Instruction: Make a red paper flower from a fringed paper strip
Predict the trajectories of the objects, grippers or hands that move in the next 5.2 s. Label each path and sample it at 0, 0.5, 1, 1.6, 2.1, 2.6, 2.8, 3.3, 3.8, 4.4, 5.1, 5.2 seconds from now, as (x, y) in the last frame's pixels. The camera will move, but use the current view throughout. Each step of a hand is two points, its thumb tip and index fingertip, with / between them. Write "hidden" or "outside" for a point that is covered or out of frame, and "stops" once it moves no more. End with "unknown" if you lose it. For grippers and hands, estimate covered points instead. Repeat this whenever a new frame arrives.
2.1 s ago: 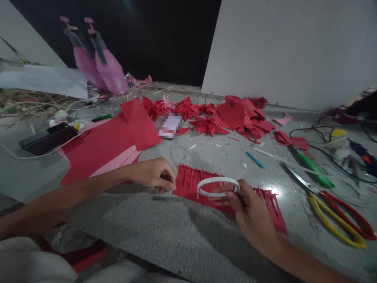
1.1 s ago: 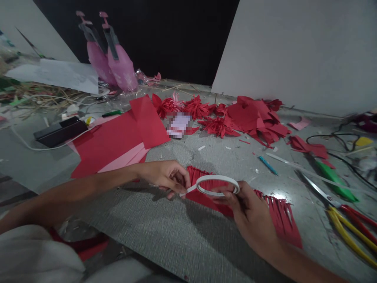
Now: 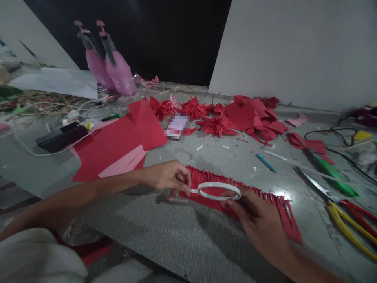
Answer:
white tape roll: (219, 191) (218, 192) (225, 200) (220, 232) (212, 206) (206, 188) (206, 188) (204, 184) (203, 183) (205, 184) (206, 181) (204, 181)
left hand: (194, 194)/(190, 192) (190, 193)/(192, 189) (197, 197)/(197, 198) (212, 200)/(212, 192) (185, 186)/(193, 178) (182, 195)/(192, 181) stops
right hand: (228, 199)/(227, 195) (229, 200)/(226, 199) (240, 207)/(230, 202) (204, 214)/(195, 205) (201, 198)/(193, 195) (195, 206)/(184, 197) (195, 205)/(182, 195) (194, 205)/(181, 196) (193, 203)/(182, 197) (191, 208)/(187, 202) (195, 197)/(180, 189) (200, 197)/(187, 189)

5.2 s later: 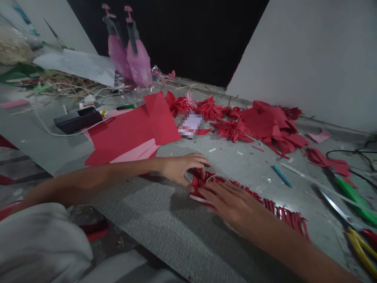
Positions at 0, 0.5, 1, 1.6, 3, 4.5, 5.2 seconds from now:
white tape roll: (220, 185) (221, 190) (231, 205) (238, 210) (247, 216) (250, 216) (251, 220)
left hand: (196, 196)/(203, 182) (199, 199)/(203, 186) (200, 200)/(203, 185) (199, 198)/(203, 184) (206, 203)/(213, 209) (208, 207)/(221, 212) (211, 207)/(225, 213)
right hand: (214, 201)/(201, 191) (244, 209)/(227, 205) (248, 222)/(224, 209) (247, 218)/(234, 197) (273, 231)/(265, 213) (274, 235)/(270, 214) (275, 241)/(266, 217)

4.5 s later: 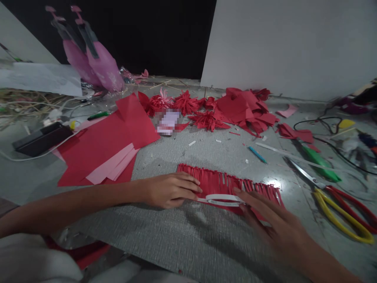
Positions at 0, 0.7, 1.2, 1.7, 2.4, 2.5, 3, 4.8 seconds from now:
white tape roll: (225, 200) (226, 203) (234, 202) (235, 203) (235, 205) (235, 205) (239, 207) hidden
left hand: (187, 200)/(200, 202) (190, 199)/(205, 201) (192, 202)/(205, 202) (194, 202)/(213, 202) (194, 204)/(213, 204) (195, 203)/(214, 204) (194, 204)/(215, 205) (219, 206)/(233, 204)
right hand: (248, 211)/(238, 194) (249, 216)/(237, 197) (255, 214)/(243, 193) (258, 217)/(243, 196) (267, 219)/(242, 201) (267, 220)/(241, 201) (274, 221)/(243, 201) unknown

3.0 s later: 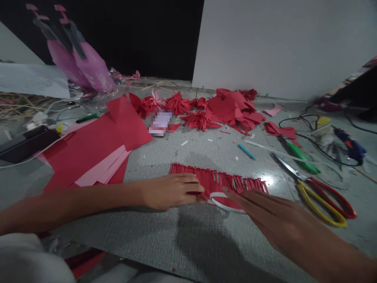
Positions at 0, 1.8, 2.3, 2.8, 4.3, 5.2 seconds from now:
white tape roll: (229, 202) hidden (245, 203) hidden (252, 205) (267, 208)
left hand: (187, 202)/(206, 202) (210, 203)/(224, 200) (205, 203)/(226, 201) (207, 202)/(226, 203) (212, 208)/(229, 206) (224, 203)/(243, 206)

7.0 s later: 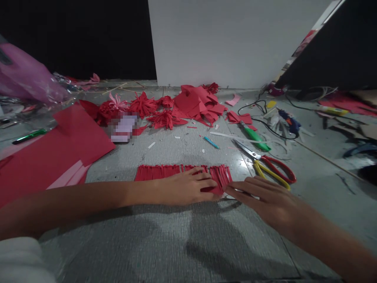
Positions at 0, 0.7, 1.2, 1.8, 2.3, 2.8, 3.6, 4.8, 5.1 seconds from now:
white tape roll: (231, 195) (233, 198) hidden hidden hidden hidden (229, 185) (256, 200) (269, 219)
fringed red paper strip: (183, 182) (183, 182) (183, 182) (183, 182) (183, 182) (184, 181) (175, 185) (172, 192) (172, 190)
left hand: (205, 197)/(218, 197) (207, 198)/(221, 199) (216, 196)/(227, 196) (216, 195)/(229, 196) (219, 195)/(233, 197) (239, 208)/(237, 186) (225, 167)/(228, 175) (223, 171)/(228, 177) (233, 176)/(227, 178)
right hand: (253, 198)/(226, 193) (258, 200)/(233, 197) (262, 203)/(234, 192) (255, 198)/(240, 198) (253, 201)/(240, 200) unknown

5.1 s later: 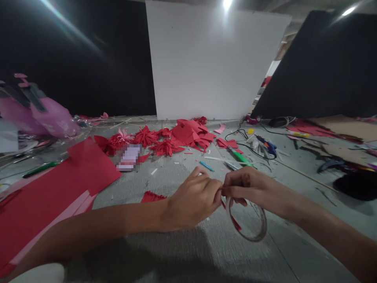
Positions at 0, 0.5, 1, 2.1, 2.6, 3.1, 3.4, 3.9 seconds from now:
white tape roll: (246, 216) (238, 195) (219, 178) (210, 175) stops
fringed red paper strip: (177, 209) (177, 204) (173, 213) (181, 225) (181, 228) (184, 217) (180, 205) (181, 172)
left hand: (222, 190)/(220, 193) (223, 201)/(220, 203) (221, 219)/(219, 222) (213, 260)/(236, 252) (170, 247)/(175, 223) (173, 222)/(171, 223) (175, 219)/(174, 207) (162, 190)/(173, 177)
right hand: (224, 192)/(228, 201) (227, 170)/(229, 177) (209, 167)/(212, 169) (208, 170)/(203, 173) (207, 247)/(197, 229) (200, 243)/(191, 232) (212, 228)/(192, 219) (206, 184)/(192, 182)

